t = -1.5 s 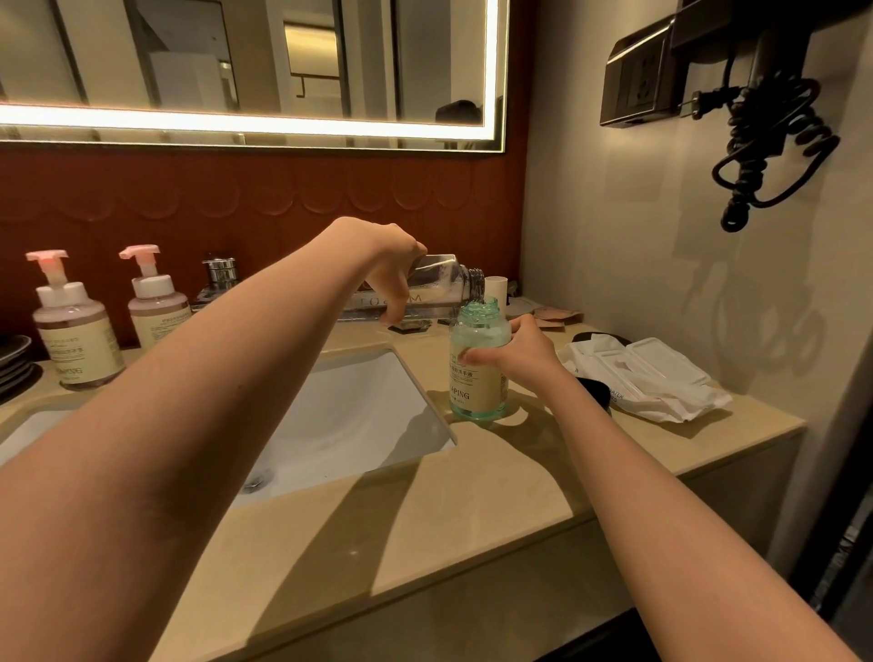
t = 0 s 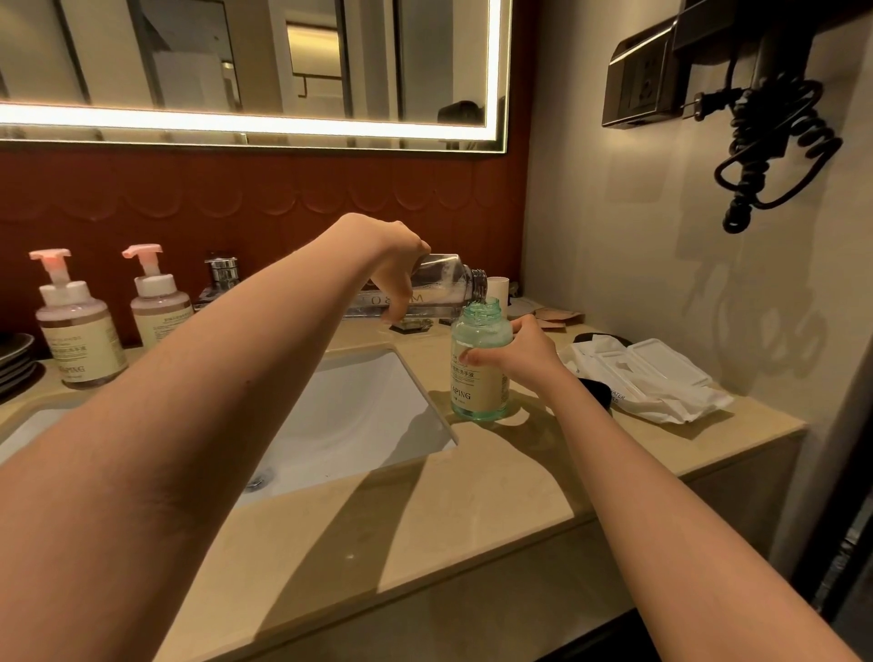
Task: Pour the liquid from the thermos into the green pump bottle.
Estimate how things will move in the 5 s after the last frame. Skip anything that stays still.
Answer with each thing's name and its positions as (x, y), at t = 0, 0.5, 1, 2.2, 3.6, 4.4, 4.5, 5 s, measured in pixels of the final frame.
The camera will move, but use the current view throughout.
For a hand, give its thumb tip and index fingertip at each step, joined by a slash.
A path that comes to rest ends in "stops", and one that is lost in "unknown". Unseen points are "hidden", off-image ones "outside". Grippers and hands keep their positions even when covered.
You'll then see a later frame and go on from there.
clear gray thermos bottle: (415, 285) (415, 284) (415, 285) (416, 284) (417, 284) (409, 295) (406, 299) (406, 302)
left hand: (400, 322)/(414, 270) (398, 326)/(413, 276) (400, 322)/(415, 274) (400, 320)/(413, 270) (398, 323)/(415, 272) (401, 331)/(412, 284) (401, 338)/(413, 290) (437, 324)/(415, 281)

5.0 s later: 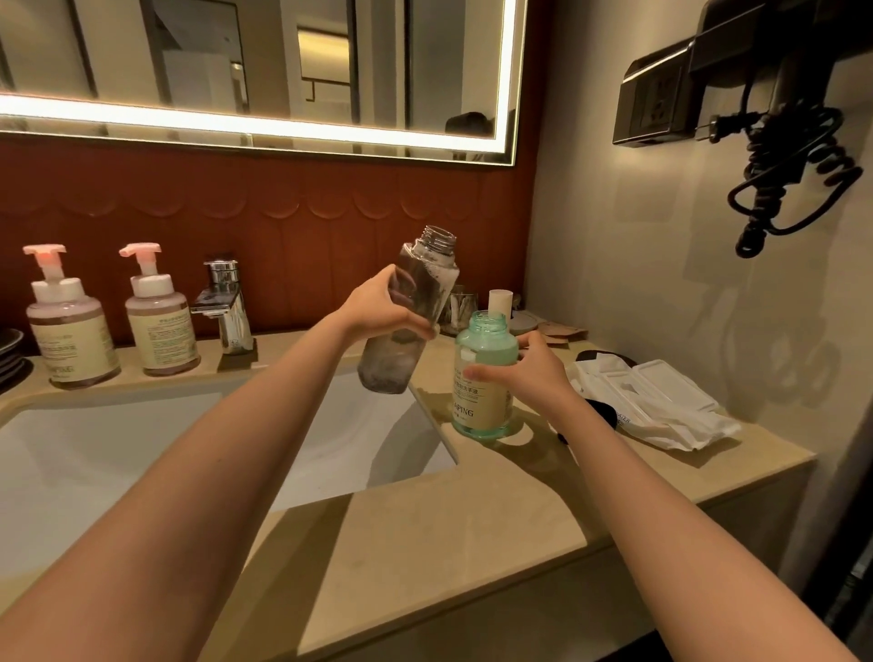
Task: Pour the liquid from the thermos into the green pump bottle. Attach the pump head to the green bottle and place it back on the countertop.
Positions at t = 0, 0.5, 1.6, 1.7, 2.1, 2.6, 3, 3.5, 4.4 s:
clear gray thermos bottle: (409, 314) (434, 324) (465, 347) stops
green and white pump head: hidden hidden hidden hidden (548, 250) (542, 177) (498, 279) (504, 276) (508, 299)
left hand: (440, 338)/(419, 292) (468, 331)/(425, 302) (520, 338)/(487, 302) (520, 344)/(484, 303) (524, 345)/(480, 308) (532, 349)/(481, 314) (475, 293)/(476, 270) (508, 281)/(501, 278) (523, 298)/(510, 307)

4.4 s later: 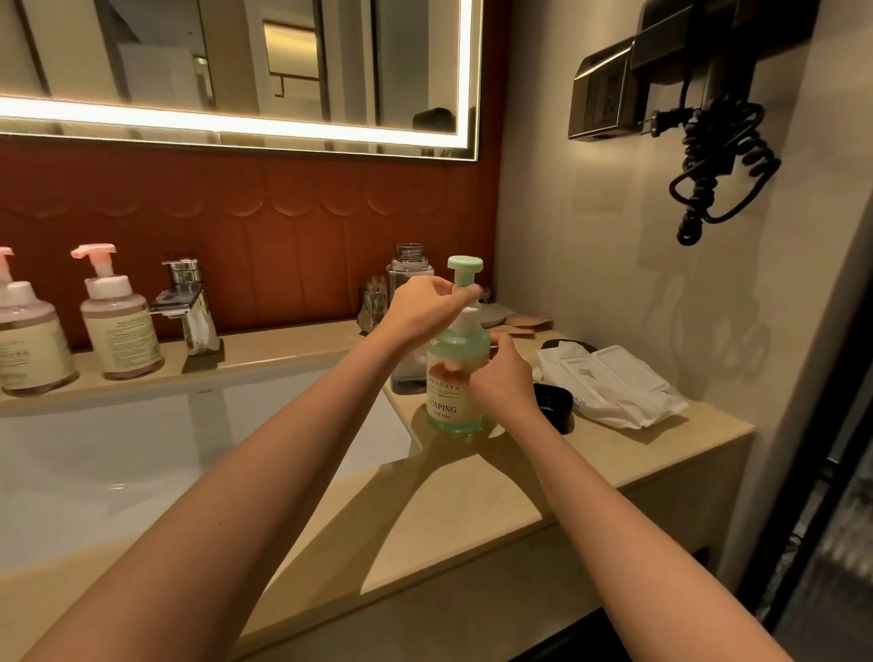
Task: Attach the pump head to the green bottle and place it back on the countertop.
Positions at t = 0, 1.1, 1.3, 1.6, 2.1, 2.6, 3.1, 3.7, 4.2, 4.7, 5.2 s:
green soap bottle: (457, 377) (457, 377) (456, 376) (455, 376) (449, 380) (443, 384) (442, 384) (440, 383) (362, 388) (275, 331) (265, 318)
green and white pump head: (465, 289) (460, 291) (460, 293) (458, 292) (453, 295) (447, 297) (445, 297) (444, 296) (359, 298) (274, 261) (262, 260)
left hand: (478, 288)/(468, 298) (452, 316)/(457, 284) (460, 298)/(458, 286) (465, 311)/(456, 274) (458, 323)/(431, 259) (451, 321)/(438, 240) (454, 316)/(427, 252) (416, 367)/(406, 341) (367, 382)/(362, 388) (276, 324)/(278, 330) (264, 316)/(262, 319)
right hand: (434, 362)/(480, 335) (434, 364)/(486, 342) (436, 365)/(486, 341) (435, 365)/(483, 340) (438, 377)/(472, 344) (433, 379)/(467, 343) (433, 380)/(465, 347) (450, 392)/(460, 357) (388, 426)/(385, 369) (278, 348)/(292, 321) (267, 332)/(283, 309)

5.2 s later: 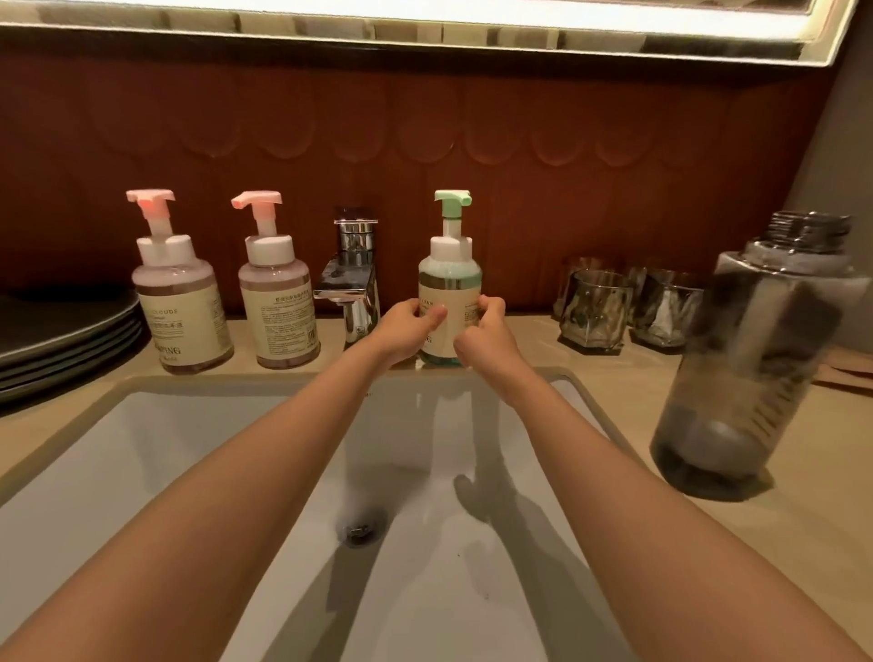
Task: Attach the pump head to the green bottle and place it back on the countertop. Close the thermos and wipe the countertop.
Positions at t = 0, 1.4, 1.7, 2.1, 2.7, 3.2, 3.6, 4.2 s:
clear gray thermos bottle: (754, 362) (754, 362) (754, 362) (754, 362) (771, 372) (745, 367) (771, 391) (783, 403)
black thermos lid: outside outside outside outside (718, 306) (736, 197) outside outside
left hand: (445, 307)/(437, 307) (820, 439)/(838, 398) outside outside (767, 282)/(688, 311) (789, 197)/(622, 180) outside/(816, 186) outside/(871, 221)
right hand: (451, 333)/(471, 300) outside outside outside (762, 373)/(843, 307) (717, 341)/(800, 314) (775, 385)/(814, 333) (799, 389)/(836, 329)

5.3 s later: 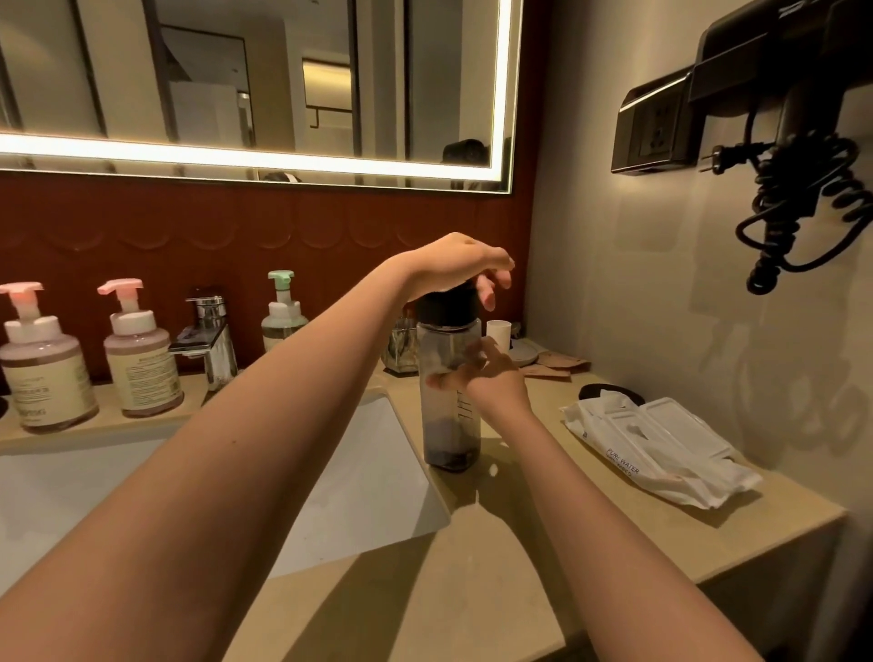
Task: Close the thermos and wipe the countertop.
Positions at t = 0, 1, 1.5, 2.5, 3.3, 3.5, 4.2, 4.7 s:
clear gray thermos bottle: (450, 386) (455, 390) (480, 383) (555, 341) stops
black thermos lid: (446, 304) (457, 309) (485, 303) (560, 286) stops
white wet wipe: hidden hidden hidden hidden hidden (654, 430) (525, 398) (491, 414)
left hand: (510, 264)/(509, 286) (468, 301)/(481, 283) (467, 332)/(466, 254) (563, 395)/(541, 350) (626, 448)/(616, 407) (622, 462)/(617, 419) (515, 359)/(512, 370) (468, 381)/(473, 386)
right hand: (438, 375)/(461, 357) (433, 370)/(467, 351) (456, 360)/(509, 336) (555, 354)/(587, 340) (675, 405)/(672, 410) (662, 466)/(681, 451) (534, 383)/(529, 388) (511, 415)/(510, 416)

